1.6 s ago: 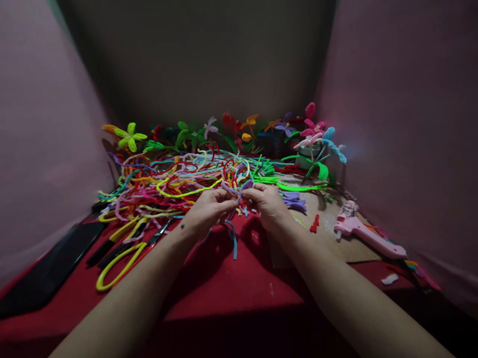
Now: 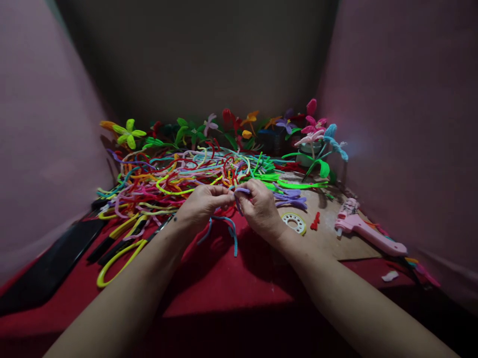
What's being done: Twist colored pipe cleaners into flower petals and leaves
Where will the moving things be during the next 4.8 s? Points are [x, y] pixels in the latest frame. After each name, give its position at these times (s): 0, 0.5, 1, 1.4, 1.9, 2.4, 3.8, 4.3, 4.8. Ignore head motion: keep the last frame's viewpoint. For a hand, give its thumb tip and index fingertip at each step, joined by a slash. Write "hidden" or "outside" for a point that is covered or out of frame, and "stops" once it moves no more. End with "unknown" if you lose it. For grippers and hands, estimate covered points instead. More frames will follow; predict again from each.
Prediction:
purple pipe cleaner petal: [242, 192] [248, 191] [243, 190] [243, 195] [248, 189] [248, 190] [229, 188] [224, 181] [226, 180]
left hand: [237, 199]/[234, 203] [235, 197]/[232, 204] [230, 189]/[236, 197] [233, 205]/[231, 212] [237, 196]/[238, 204] [237, 204]/[235, 211] [233, 187]/[233, 192] [234, 191]/[233, 193] [237, 192]/[235, 197]
right hand: [239, 192]/[237, 198] [236, 192]/[236, 198] [234, 193]/[236, 197] [232, 200]/[234, 203] [239, 194]/[246, 201] [238, 197]/[239, 203] [227, 204]/[232, 213] [229, 203]/[229, 207] [226, 208]/[231, 212]

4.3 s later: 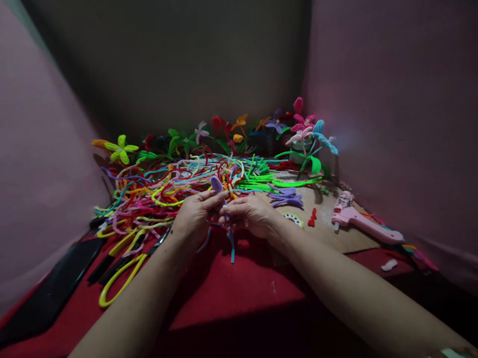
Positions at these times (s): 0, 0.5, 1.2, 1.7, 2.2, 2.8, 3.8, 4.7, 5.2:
purple pipe cleaner petal: [218, 188] [220, 186] [289, 190] stops
long purple pipe cleaner: hidden hidden hidden hidden hidden hidden [240, 163] [206, 166] [209, 190]
left hand: [228, 197]/[227, 199] [231, 198]/[230, 203] [277, 166]/[271, 168] [225, 165]/[223, 166] [243, 155]/[247, 156] [249, 164]/[251, 166] [254, 172]/[254, 174] [205, 166]/[212, 167] [216, 189]/[218, 188]
right hand: [223, 209]/[224, 213] [222, 215]/[227, 217] [219, 220]/[220, 224] [212, 222]/[221, 232] [211, 225]/[221, 233] [206, 235]/[218, 241] [261, 159]/[254, 162] [299, 150]/[291, 155] [236, 180]/[234, 185]

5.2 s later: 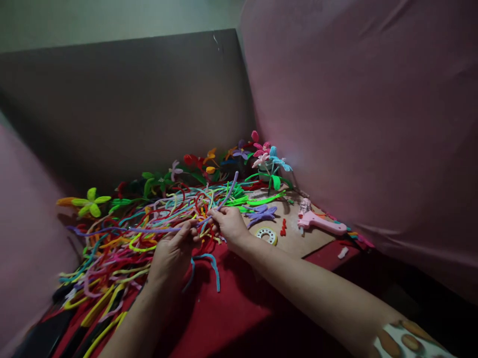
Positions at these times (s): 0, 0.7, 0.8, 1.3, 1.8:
left hand: [193, 224]/[196, 223] [180, 229]/[184, 223] [182, 230]/[185, 224] [181, 230]/[184, 225] [177, 228]/[180, 225]
right hand: [210, 211]/[210, 217] [270, 213]/[267, 215] [268, 214]/[265, 215] [266, 211]/[261, 211] [262, 206]/[258, 207]

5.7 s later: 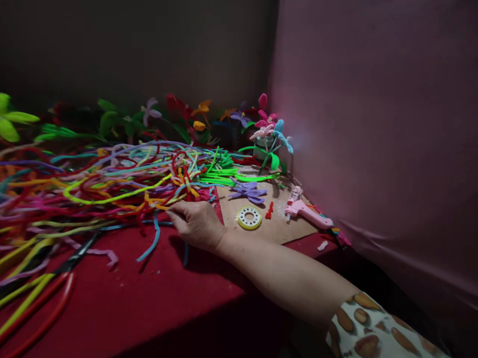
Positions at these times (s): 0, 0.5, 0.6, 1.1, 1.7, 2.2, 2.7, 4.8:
right hand: [167, 216]/[166, 219] [161, 233]/[164, 233] [160, 231]/[163, 233] [158, 225]/[161, 231] [157, 241]/[162, 245] [163, 236]/[163, 240] [176, 211]/[170, 208] [187, 210]/[176, 212]

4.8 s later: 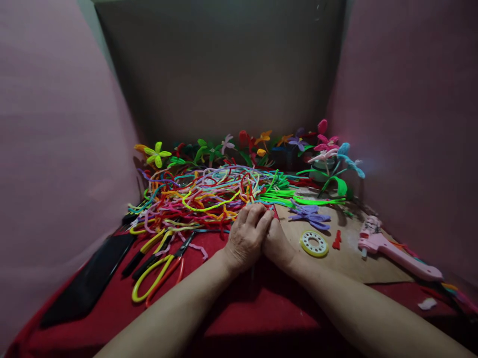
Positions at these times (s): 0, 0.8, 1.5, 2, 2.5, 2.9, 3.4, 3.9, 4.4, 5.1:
light turquoise pipe cleaner: hidden hidden [237, 185] [226, 176] [239, 193] [263, 211] [256, 207] [263, 222] [265, 237] [267, 230]
light turquoise pipe cleaner: hidden hidden hidden hidden hidden hidden hidden hidden [265, 181] [260, 165]
left hand: [269, 227]/[275, 212] [223, 189]/[223, 186] [230, 196]/[223, 201] [219, 184]/[216, 187] [233, 195]/[231, 198] [243, 212]/[244, 214] [239, 212]/[239, 212] [222, 210]/[228, 207] [263, 186]/[263, 186] [258, 164]/[258, 163]
right hand: [255, 223]/[245, 223] [249, 222]/[251, 235] [245, 227]/[249, 239] [243, 229]/[246, 240] [245, 225]/[243, 234] [254, 206]/[246, 209] [269, 196]/[260, 204] [284, 188]/[273, 193] [267, 202]/[265, 203] [272, 198]/[268, 193]

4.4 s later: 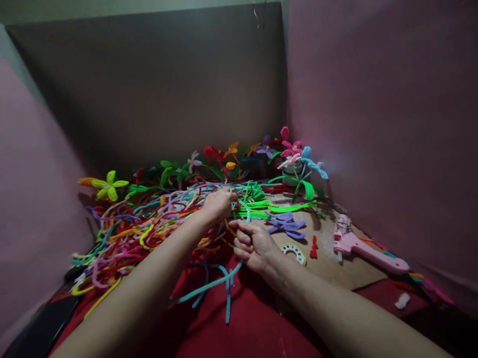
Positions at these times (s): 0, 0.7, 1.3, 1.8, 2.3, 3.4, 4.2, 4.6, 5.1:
light turquoise pipe cleaner: [239, 265] [240, 257] [239, 252] [271, 208] [239, 249] [237, 251] [251, 234] [252, 232] [249, 236]
light turquoise pipe cleaner: [238, 196] [227, 183] [245, 210] [266, 207] [241, 247] [237, 250] [253, 232] stops
light turquoise pipe cleaner: hidden hidden hidden hidden hidden [246, 176] [270, 179] [267, 169] [252, 157]
left hand: [236, 203]/[237, 202] [224, 182]/[225, 180] [245, 214]/[248, 210] [229, 220]/[237, 211] [201, 181]/[209, 179] [249, 179]/[248, 180] [265, 186]/[264, 184] [269, 173]/[268, 173] [258, 156]/[256, 156]
right hand: [238, 223]/[235, 224] [242, 218]/[238, 212] [236, 221]/[238, 227] [278, 182]/[268, 193] [252, 204]/[246, 210] [248, 211]/[239, 219] [251, 211]/[244, 218] [251, 210]/[244, 216] [253, 208]/[248, 213]

